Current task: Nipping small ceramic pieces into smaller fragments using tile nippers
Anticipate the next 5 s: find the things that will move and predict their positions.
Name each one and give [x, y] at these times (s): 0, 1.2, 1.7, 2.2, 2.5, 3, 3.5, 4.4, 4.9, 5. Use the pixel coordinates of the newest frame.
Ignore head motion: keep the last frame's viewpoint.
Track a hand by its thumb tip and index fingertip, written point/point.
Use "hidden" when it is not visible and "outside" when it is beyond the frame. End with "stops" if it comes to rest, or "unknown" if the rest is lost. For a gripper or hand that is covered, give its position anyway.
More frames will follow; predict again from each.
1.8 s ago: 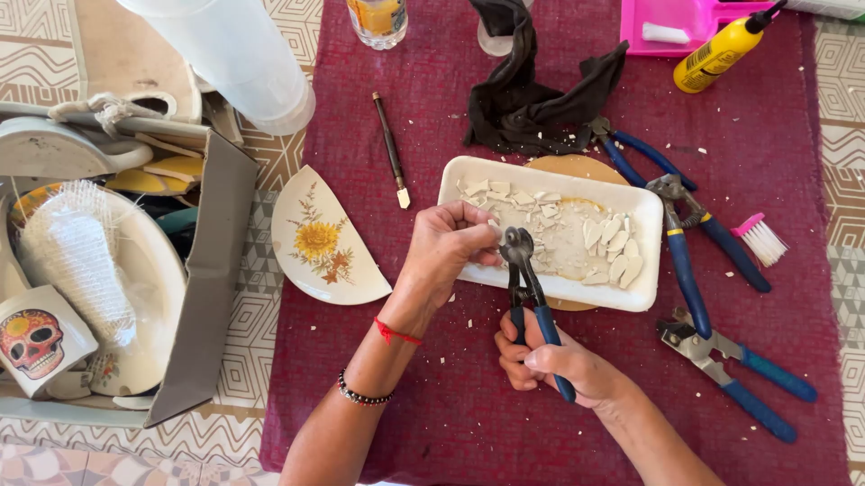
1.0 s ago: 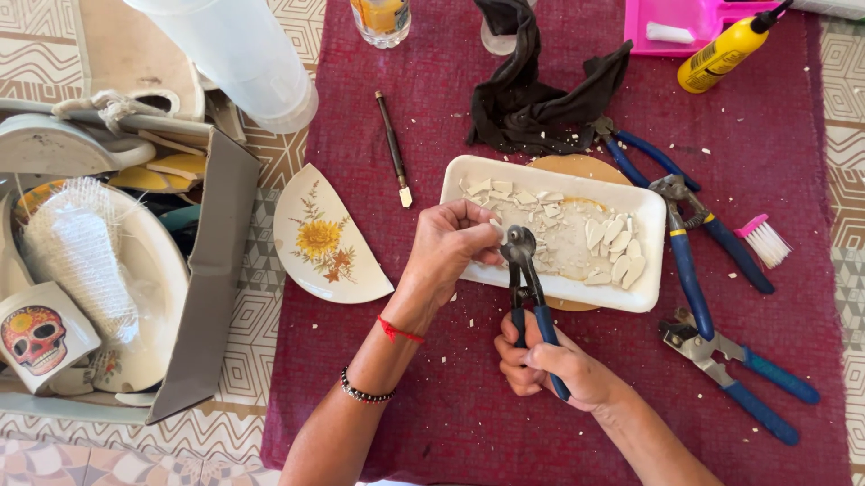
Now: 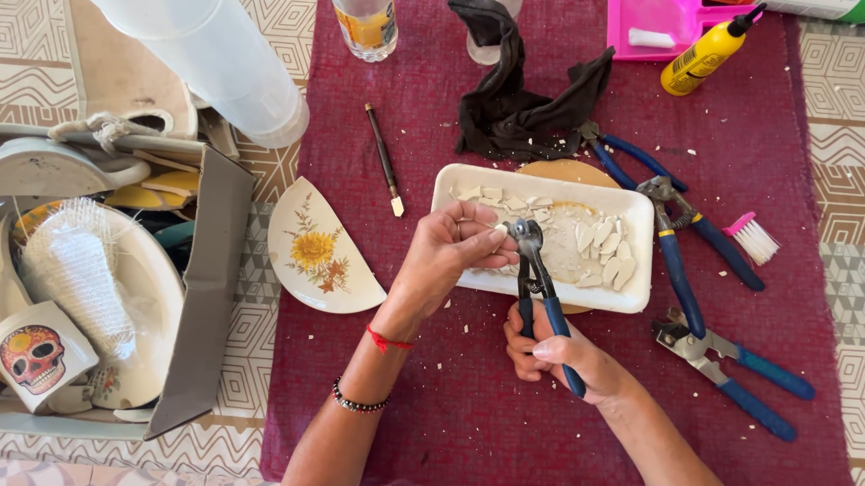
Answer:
wheeled tile nippers with dark blue handles: [538, 292] [533, 296] [537, 294] [533, 296] [531, 295] [532, 297] [528, 296] [552, 282] [548, 284] [546, 286]
right hand: [535, 350]/[516, 332] [534, 361]/[522, 344] [542, 361]/[521, 341] [542, 365]/[524, 345] [535, 358]/[526, 343] [543, 368]/[523, 347] [532, 361]/[524, 346] [557, 345]/[535, 327] [549, 350]/[531, 328] [546, 352]/[530, 329]

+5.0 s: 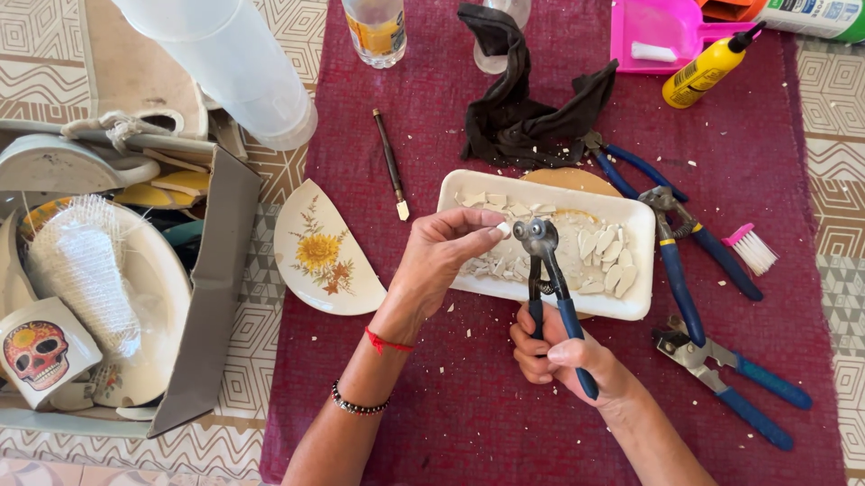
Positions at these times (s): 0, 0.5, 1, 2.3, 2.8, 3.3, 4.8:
wheeled tile nippers with dark blue handles: [550, 290] [536, 301] [537, 300] [536, 299] [533, 299] [544, 289] [538, 298]
right hand: [550, 356]/[532, 333] [537, 366]/[518, 342] [537, 366]/[523, 341] [544, 362]/[525, 346] [529, 359]/[524, 344] [550, 346]/[529, 333] [546, 361]/[526, 344]

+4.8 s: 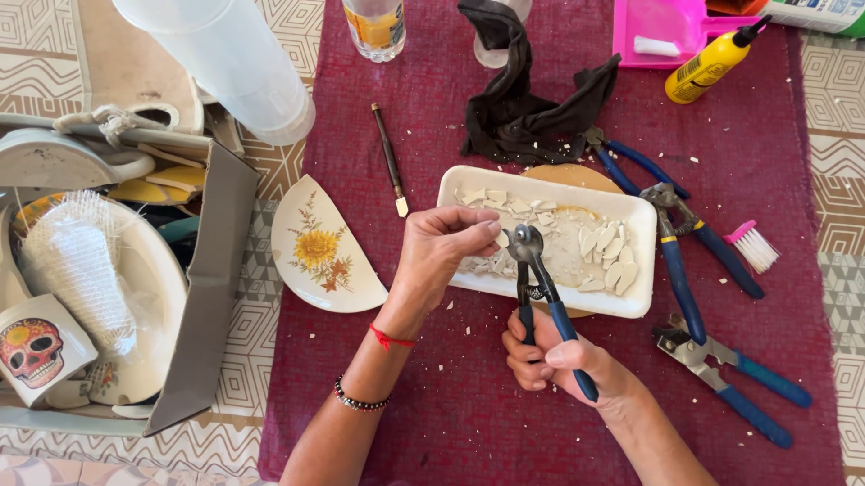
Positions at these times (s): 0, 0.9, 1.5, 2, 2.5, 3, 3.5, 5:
left hand: [497, 226]/[496, 221] [497, 226]/[495, 222] [496, 227]/[496, 220] [496, 232]/[501, 201] [500, 228]/[498, 223] [501, 236]/[507, 215] [508, 242]/[510, 226] [501, 242]/[508, 229]

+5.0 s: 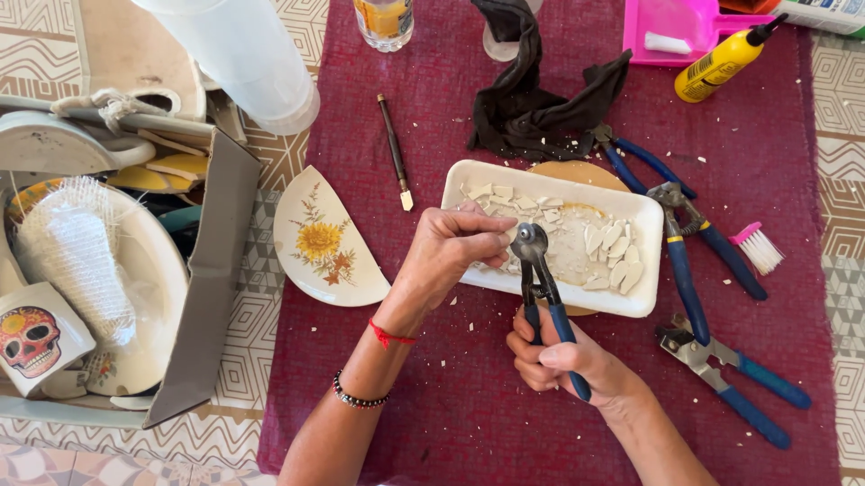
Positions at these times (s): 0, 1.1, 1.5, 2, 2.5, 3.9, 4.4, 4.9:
wheeled tile nippers with dark blue handles: [541, 293] [548, 295] [549, 293] [559, 289] [550, 296] [568, 280] stops
small white ceramic shard: [511, 235] [519, 234] [516, 233] [517, 235] [513, 235] [520, 219] [517, 209] [506, 215]
left hand: [509, 239]/[516, 226] [518, 239]/[516, 225] [514, 235]/[517, 227] [515, 231]/[516, 223] [510, 219]/[510, 229] [514, 229]/[507, 196] [490, 209]/[504, 195] [505, 219]/[512, 196]
right hand: [540, 355]/[532, 340] [552, 372]/[520, 336] [545, 357]/[538, 340] [570, 355]/[542, 337] [563, 363]/[537, 343] [571, 349]/[551, 330] stops

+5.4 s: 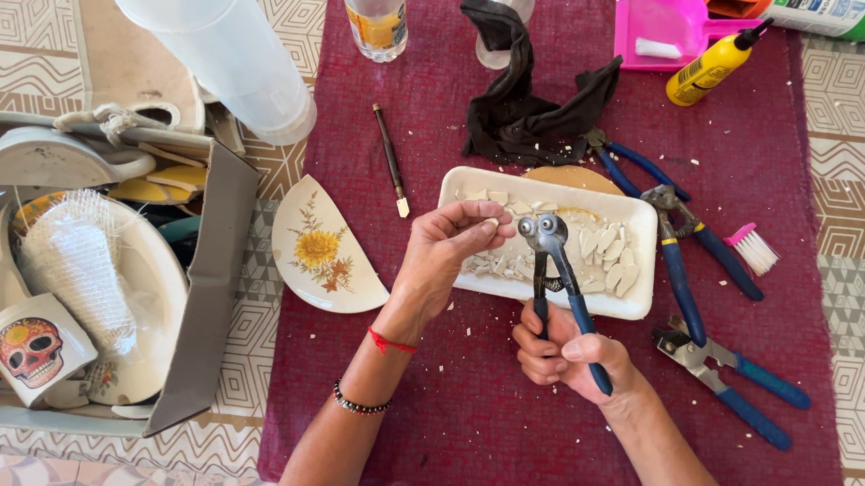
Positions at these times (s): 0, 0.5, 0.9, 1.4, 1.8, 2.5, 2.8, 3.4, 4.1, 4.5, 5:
wheeled tile nippers with dark blue handles: [557, 285] [557, 286] [553, 289] [541, 298] [539, 299] stops
small white ceramic shard: [492, 223] [488, 213] [497, 229] [508, 243] stops
left hand: [495, 225]/[501, 214] [485, 224]/[496, 195] [495, 230]/[499, 213] [512, 249]/[509, 226] [513, 246]/[509, 223] [508, 245]/[510, 228] stops
right hand: [566, 354]/[540, 335] [567, 352]/[540, 334] [558, 359]/[535, 336] [548, 375]/[515, 338] [539, 375]/[515, 340] [548, 368]/[527, 345] [538, 365]/[530, 345] [548, 367]/[523, 348] [536, 372]/[523, 348] [532, 361]/[528, 350] [543, 369]/[523, 349]

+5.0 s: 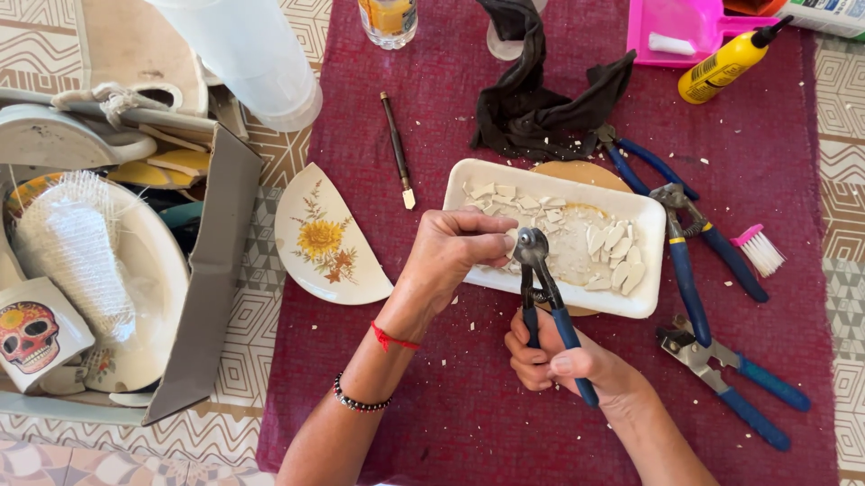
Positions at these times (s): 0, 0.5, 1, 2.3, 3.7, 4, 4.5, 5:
wheeled tile nippers with dark blue handles: [542, 297] [543, 290] [567, 279] [573, 290] [570, 341] [563, 335] [561, 328] [563, 325]
left hand: [514, 241]/[516, 227] [512, 233]/[516, 219] [517, 246]/[515, 202] [508, 229]/[501, 201] [621, 255]/[628, 244] [578, 222]/[624, 172] [605, 250]/[602, 237] [622, 231]/[616, 233]
right hand: [551, 366]/[529, 345] [534, 348]/[534, 340] [578, 338]/[547, 326] [569, 370]/[533, 325] [615, 415]/[580, 381] [612, 410]/[579, 377] [614, 401]/[575, 373] [615, 397]/[573, 373]

